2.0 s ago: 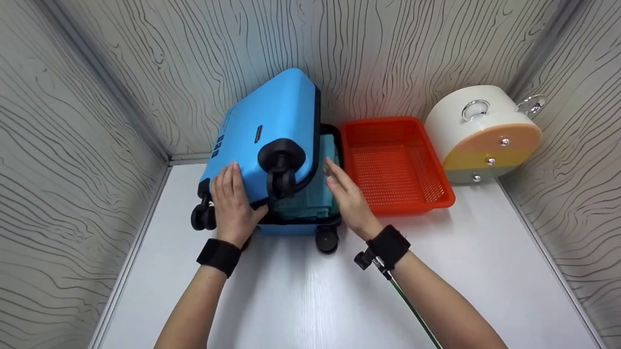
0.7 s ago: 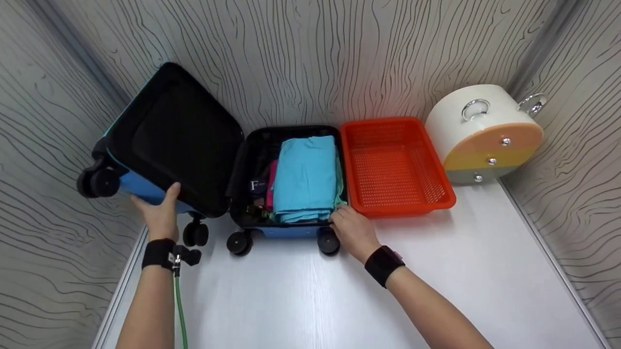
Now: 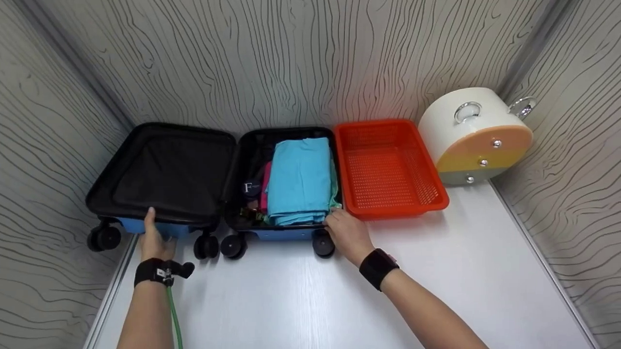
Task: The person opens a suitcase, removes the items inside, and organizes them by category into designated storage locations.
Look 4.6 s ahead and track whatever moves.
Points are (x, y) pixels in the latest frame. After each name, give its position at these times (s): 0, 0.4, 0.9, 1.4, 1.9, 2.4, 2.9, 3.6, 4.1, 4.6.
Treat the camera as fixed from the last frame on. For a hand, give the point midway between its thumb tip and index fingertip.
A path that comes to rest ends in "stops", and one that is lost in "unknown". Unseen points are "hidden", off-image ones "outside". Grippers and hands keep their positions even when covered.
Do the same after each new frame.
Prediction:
folded light blue garment: (300, 180) (300, 180) (300, 180) (300, 180) (300, 180) (300, 180) (282, 186) (287, 181) (290, 177) (297, 180)
left hand: (156, 229) (167, 233) (160, 238) (162, 213) (295, 219) (303, 222) (273, 203) (281, 202) (288, 194) (287, 190)
right hand: (333, 235) (332, 234) (324, 234) (325, 234) (360, 213) (351, 218) (332, 193) (328, 190) (317, 186) (325, 191)

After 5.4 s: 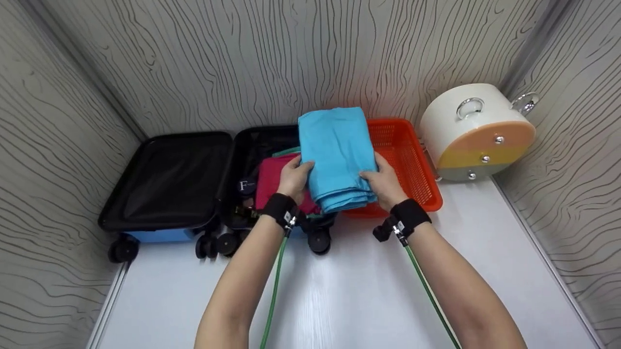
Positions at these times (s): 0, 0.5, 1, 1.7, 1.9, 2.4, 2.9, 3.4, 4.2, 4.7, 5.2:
folded light blue garment: (338, 158) (370, 154) (375, 164) stops
folded pink garment: (276, 180) (276, 180) (276, 180) (276, 180) (276, 180) (276, 180) (290, 180) (292, 177) (293, 169) (291, 177) (290, 183)
left hand: (316, 168) (349, 166) (355, 169) (335, 166) (323, 166) (281, 180) (275, 203) (272, 194) (274, 182) (275, 191) (276, 198)
right hand: (373, 169) (403, 170) (405, 180) (392, 192) (385, 184) (345, 177) (322, 195) (325, 195) (320, 190) stops

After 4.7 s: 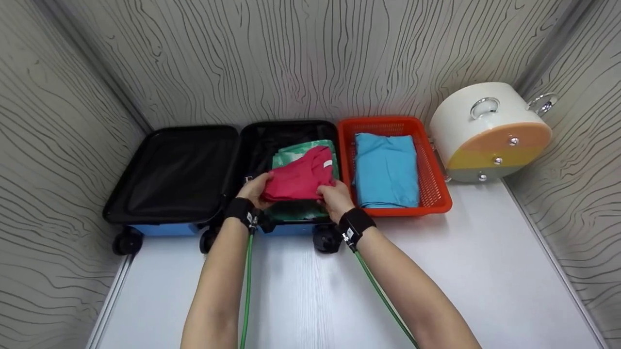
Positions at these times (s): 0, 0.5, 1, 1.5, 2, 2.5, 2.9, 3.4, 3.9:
folded pink garment: (300, 176) (298, 182) (301, 178) (342, 155) (389, 163) (392, 174) stops
left hand: (281, 188) (282, 196) (292, 180) (337, 164) (379, 171) (379, 179) (389, 182) (360, 166) (289, 180)
right hand: (327, 193) (328, 189) (328, 187) (364, 170) (412, 174) (431, 181) (415, 194) (405, 183) (354, 183)

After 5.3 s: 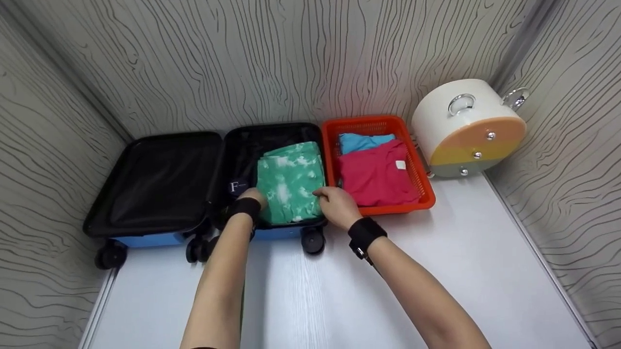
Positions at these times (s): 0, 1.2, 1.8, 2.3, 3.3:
green tie-dye garment: (291, 182) (292, 181) (291, 176) (285, 179) (299, 157)
right hand: (323, 203) (325, 202) (297, 214) (321, 189) (331, 173)

